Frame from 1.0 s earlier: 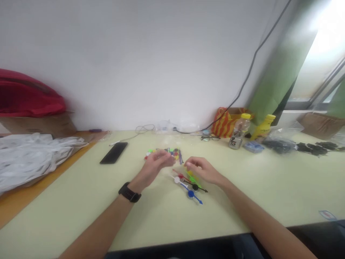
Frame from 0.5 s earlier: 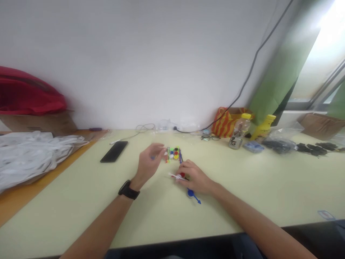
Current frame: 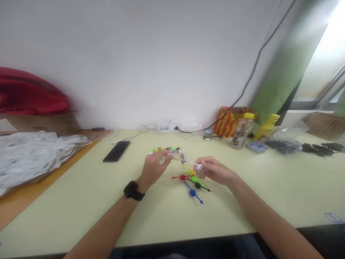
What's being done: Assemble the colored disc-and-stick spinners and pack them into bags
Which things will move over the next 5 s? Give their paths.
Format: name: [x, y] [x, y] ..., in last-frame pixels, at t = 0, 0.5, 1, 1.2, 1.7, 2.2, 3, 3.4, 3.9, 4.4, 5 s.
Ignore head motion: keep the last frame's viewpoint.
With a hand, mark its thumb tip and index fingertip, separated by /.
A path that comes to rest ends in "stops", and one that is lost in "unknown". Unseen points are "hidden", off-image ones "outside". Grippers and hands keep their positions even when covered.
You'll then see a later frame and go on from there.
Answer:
white disc-and-stick spinner: [199, 167] [204, 148] [202, 157] [203, 161] [205, 160] [202, 161] [190, 161] [189, 162] [190, 163] [177, 156] [185, 144]
small clear plastic bag: [172, 158] [177, 159] [182, 163] [184, 167] [184, 166] [185, 166] [185, 165] [186, 167] [194, 171] [179, 169] [175, 153]
left hand: [171, 157]/[171, 154] [173, 159]/[177, 159] [175, 162]/[179, 161] [177, 164]/[181, 163] [177, 163]/[180, 160] [177, 163]/[181, 161] [178, 163]/[181, 160] [179, 165]/[184, 162] [174, 157]/[178, 151] [183, 172]/[181, 169] [179, 160]/[176, 157]
right hand: [199, 161]/[194, 168] [207, 149]/[200, 149] [204, 157]/[203, 153] [202, 160]/[203, 159] [205, 158]/[206, 157] [204, 160]/[205, 159] [198, 159]/[199, 160] [194, 162]/[195, 160] [194, 162]/[194, 163] [178, 153]/[182, 152] [185, 147]/[182, 147]

